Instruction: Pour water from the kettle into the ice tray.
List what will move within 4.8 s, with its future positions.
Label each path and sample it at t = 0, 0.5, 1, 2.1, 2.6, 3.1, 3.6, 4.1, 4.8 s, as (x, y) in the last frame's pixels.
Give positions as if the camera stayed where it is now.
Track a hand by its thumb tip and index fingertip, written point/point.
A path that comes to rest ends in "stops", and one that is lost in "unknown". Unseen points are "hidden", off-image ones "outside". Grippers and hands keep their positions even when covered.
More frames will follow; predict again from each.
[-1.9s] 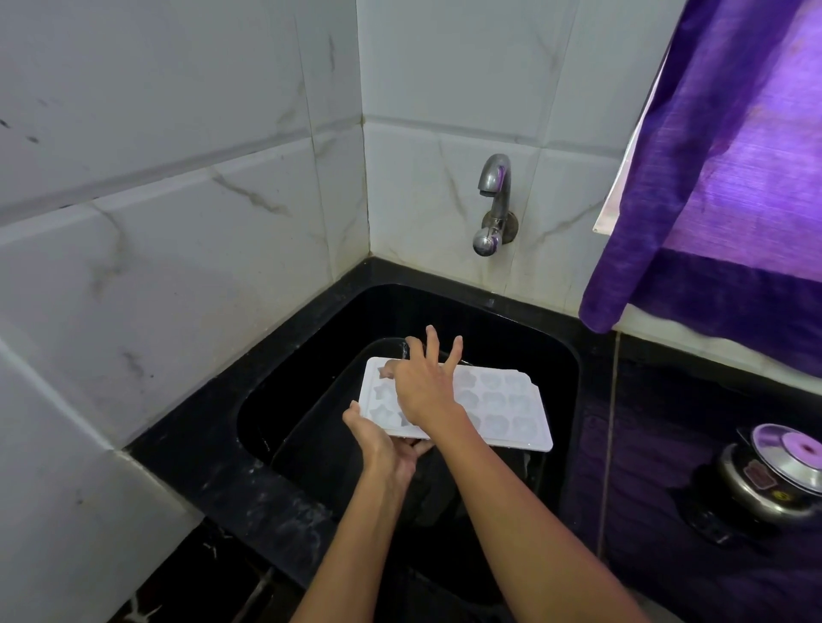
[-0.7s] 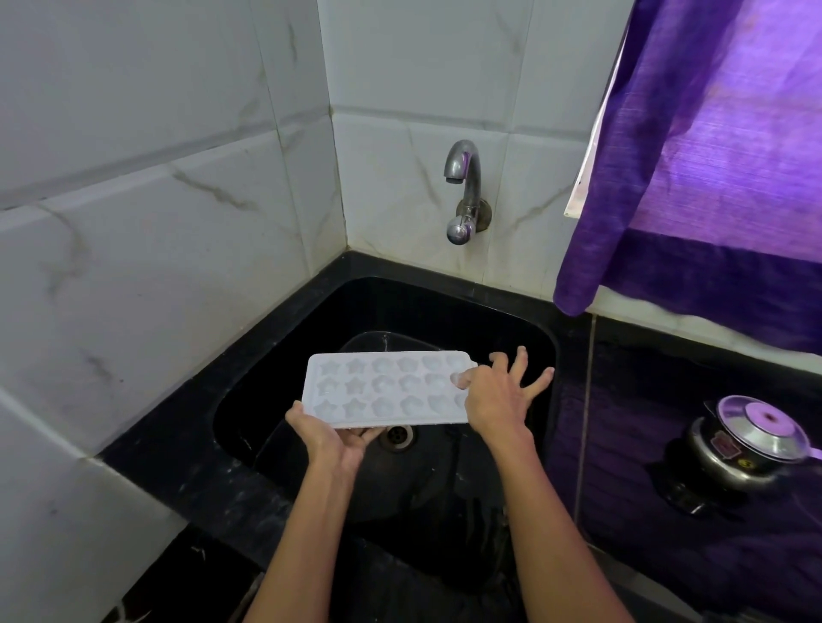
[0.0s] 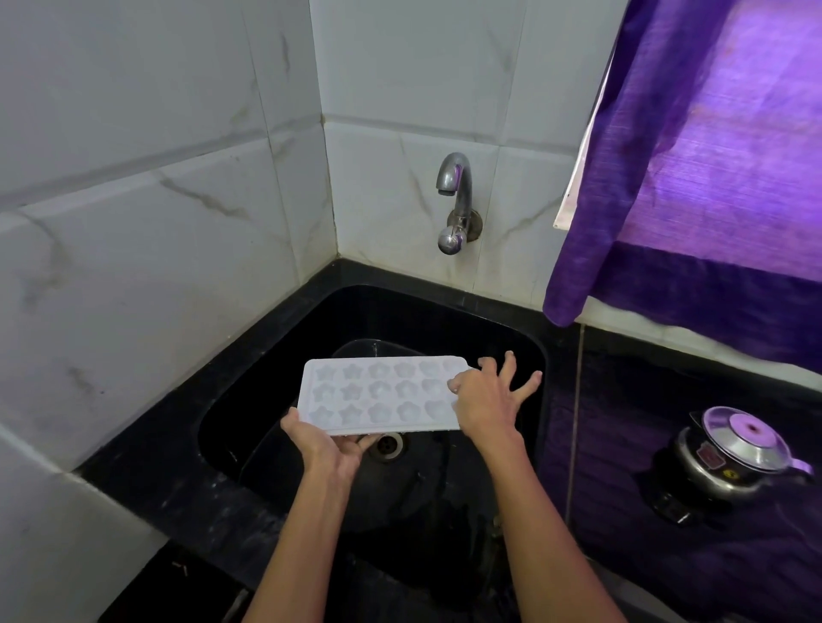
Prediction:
white ice tray: (392, 394) (392, 399) (399, 398) (401, 396) (403, 398) (403, 396) (407, 397) stops
left hand: (297, 404)/(340, 381) (295, 410)/(339, 386) (303, 411)/(345, 387) (306, 410)/(349, 386) (308, 409)/(351, 385) (311, 406)/(353, 383) (314, 405)/(357, 385) stops
right hand: (466, 396)/(454, 394) (467, 400)/(455, 399) (452, 407)/(429, 396) (453, 394)/(439, 374) (430, 410)/(415, 393) (426, 410)/(414, 400) (411, 409)/(386, 388) (410, 411)/(391, 395) (408, 395)/(387, 371)

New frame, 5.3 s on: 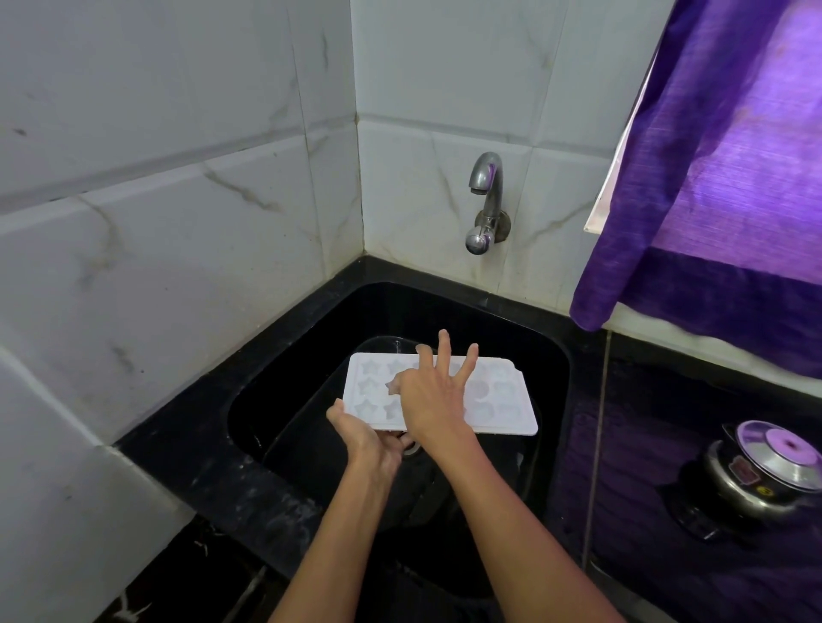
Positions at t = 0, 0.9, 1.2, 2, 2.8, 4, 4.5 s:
white ice tray: (438, 393) (438, 393) (437, 393) (396, 378) (400, 381) (415, 388) (418, 384)
left hand: (346, 398)/(387, 378) (343, 394)/(387, 381) (343, 394)/(385, 381) (305, 393)/(346, 366) (306, 394)/(346, 368) (319, 396)/(359, 372) (328, 390)/(368, 366)
right hand: (395, 389)/(394, 385) (369, 390)/(364, 383) (366, 398)/(358, 382) (483, 409)/(460, 399) (494, 407)/(467, 380) (462, 420)/(427, 394) (461, 421)/(428, 397)

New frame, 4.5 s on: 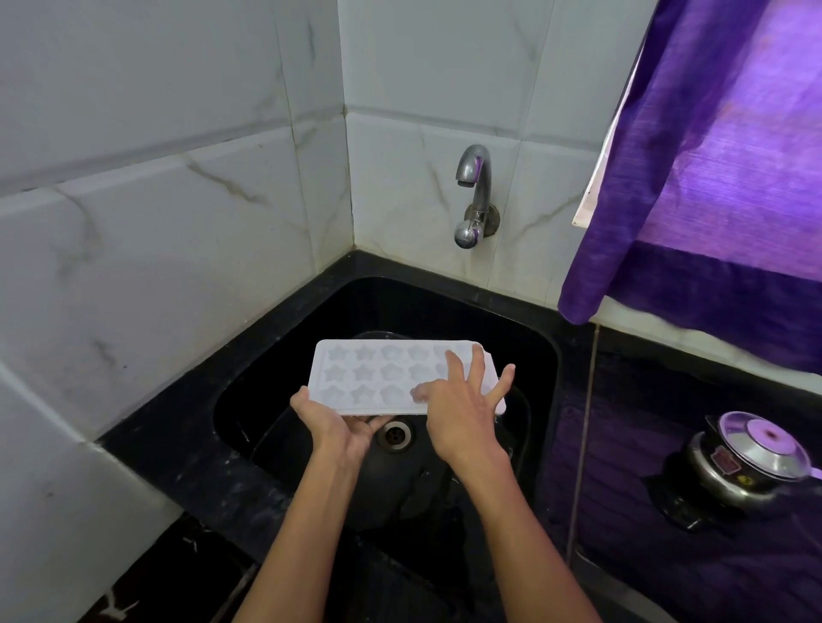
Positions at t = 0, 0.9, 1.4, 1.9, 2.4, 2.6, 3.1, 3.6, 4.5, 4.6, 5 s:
white ice tray: (405, 378) (411, 380) (412, 382) (419, 386) (426, 386) (427, 388) (428, 387) (432, 390) (412, 386) (410, 387) (421, 396)
left hand: (314, 384)/(354, 360) (319, 385)/(362, 364) (323, 386)/(364, 365) (329, 388)/(371, 368) (330, 387)/(377, 370) (331, 389)/(379, 371) (330, 388)/(377, 371) (340, 388)/(389, 379) (322, 389)/(362, 364) (321, 389)/(361, 365) (332, 394)/(371, 375)
right hand: (447, 413)/(415, 390) (426, 415)/(388, 388) (425, 416)/(389, 391) (431, 416)/(395, 395) (393, 421)/(371, 395) (396, 424)/(374, 398) (394, 411)/(378, 387) (357, 411)/(347, 401) (461, 360)/(489, 332) (473, 367)/(506, 353) (500, 387)/(486, 400)

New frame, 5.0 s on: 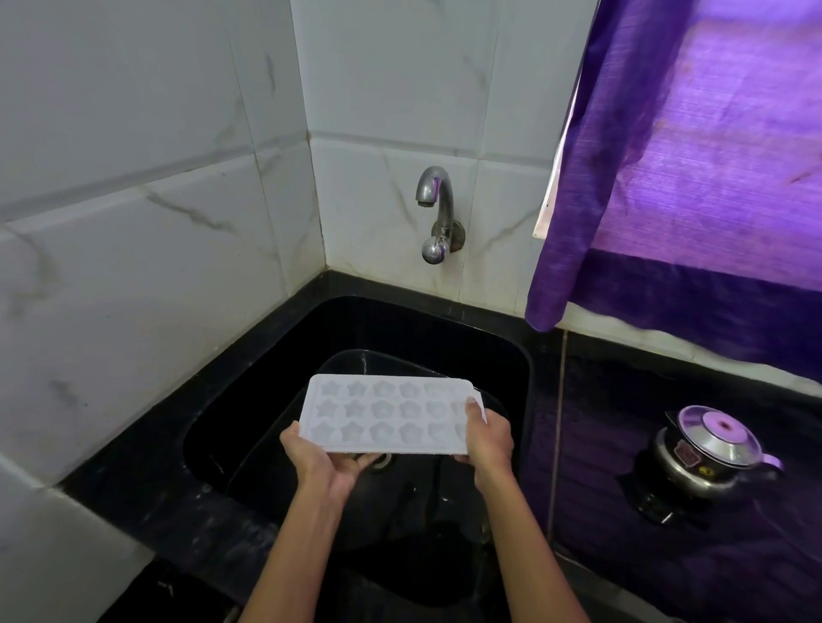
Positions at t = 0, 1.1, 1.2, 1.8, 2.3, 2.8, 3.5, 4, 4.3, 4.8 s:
white ice tray: (396, 414) (450, 411) (450, 410) (429, 403) (431, 385) (426, 448) (393, 480) (473, 503) (574, 545) (720, 593)
left hand: (305, 419)/(345, 396) (349, 423)/(355, 432) (353, 423)/(360, 433) (365, 426)/(375, 436) (368, 433)/(379, 441) (362, 470)/(381, 474) (326, 486)/(350, 488) (347, 484)/(359, 477) (430, 493)/(440, 491) (608, 577)/(600, 545)
right hand: (473, 399)/(461, 413) (505, 388)/(508, 395) (500, 386)/(505, 392) (445, 380)/(462, 357) (444, 385)/(461, 346) (444, 452)/(461, 409) (419, 489)/(437, 447) (567, 562)/(590, 554) outside outside

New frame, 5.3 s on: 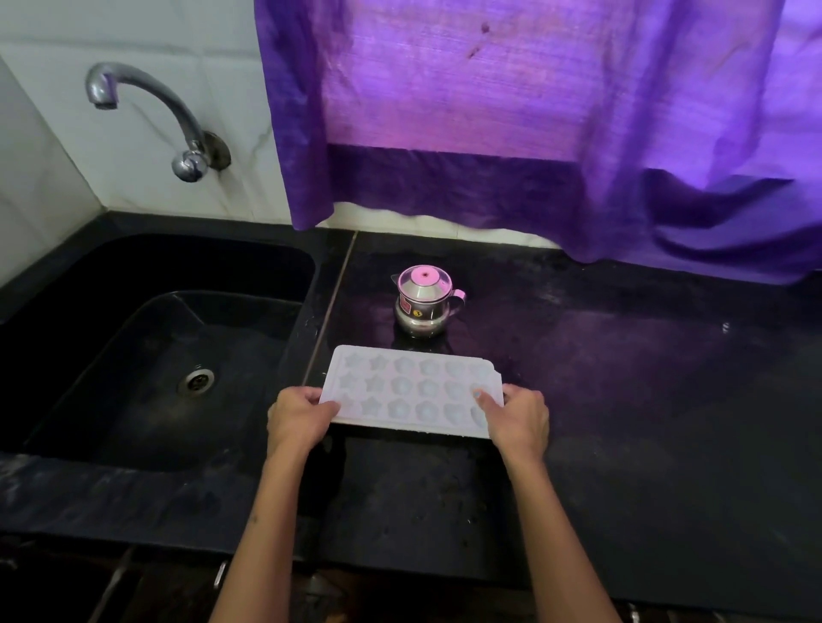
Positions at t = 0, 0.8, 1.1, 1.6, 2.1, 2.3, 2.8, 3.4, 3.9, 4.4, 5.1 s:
small steel kettle with pink lid: (424, 301) (423, 299) (428, 300) (501, 299) (544, 354) (544, 360) (545, 365) (548, 358) (522, 351) (522, 354) (496, 341)
left hand: (333, 402)/(334, 397) (419, 329)/(411, 308) (422, 337)/(418, 304) (494, 356)/(470, 299) (550, 425)/(528, 360) (554, 432)/(539, 366) (556, 440)/(548, 377) (556, 432)/(537, 368) (541, 428)/(516, 362) (535, 431)/(516, 367) (518, 419)/(477, 352)
right hand: (473, 386)/(487, 410) (431, 292)/(451, 309) (429, 295)/(448, 315) (513, 276)/(528, 316) (561, 329)/(578, 355) (559, 337)/(575, 358) (560, 342)/(576, 364) (566, 329)/(578, 358) (540, 324)/(548, 348) (539, 325)/(548, 349) (509, 310)/(521, 330)

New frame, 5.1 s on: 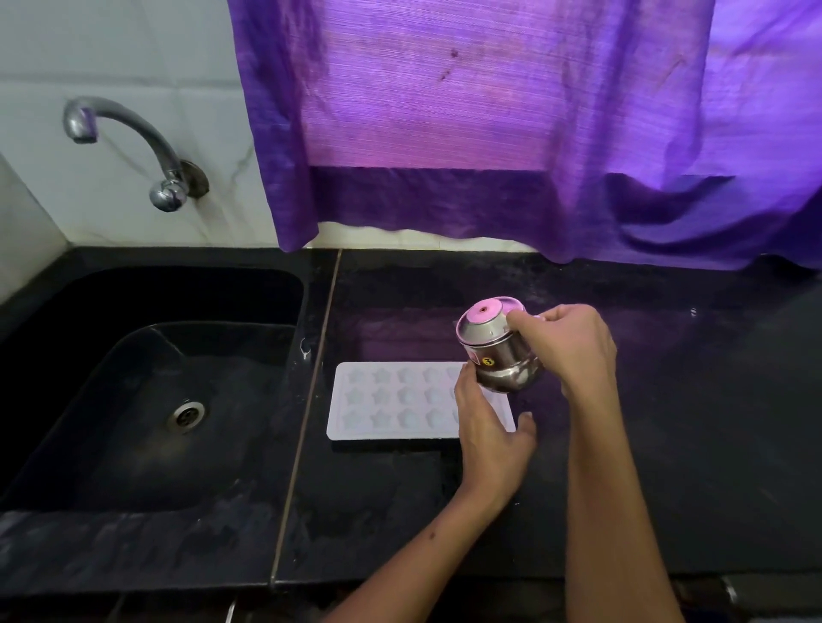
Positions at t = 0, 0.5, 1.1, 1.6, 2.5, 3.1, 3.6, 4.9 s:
small steel kettle with pink lid: (498, 343) (496, 350) (496, 349) (470, 348) (466, 348) (440, 345) (439, 347) (409, 345)
left hand: (530, 415)/(483, 355) (530, 422)/(485, 362) (526, 422)/(482, 362) (507, 416)/(459, 358) (503, 415)/(456, 359) (486, 410)/(430, 358) (487, 412)/(430, 361) (460, 408)/(400, 360)
right hand: (512, 312)/(524, 330) (505, 321)/(518, 339) (507, 319)/(523, 344) (477, 317)/(490, 332) (472, 318)/(486, 334) (443, 318)/(457, 331) (443, 321)/(456, 331) (410, 317)/(423, 326)

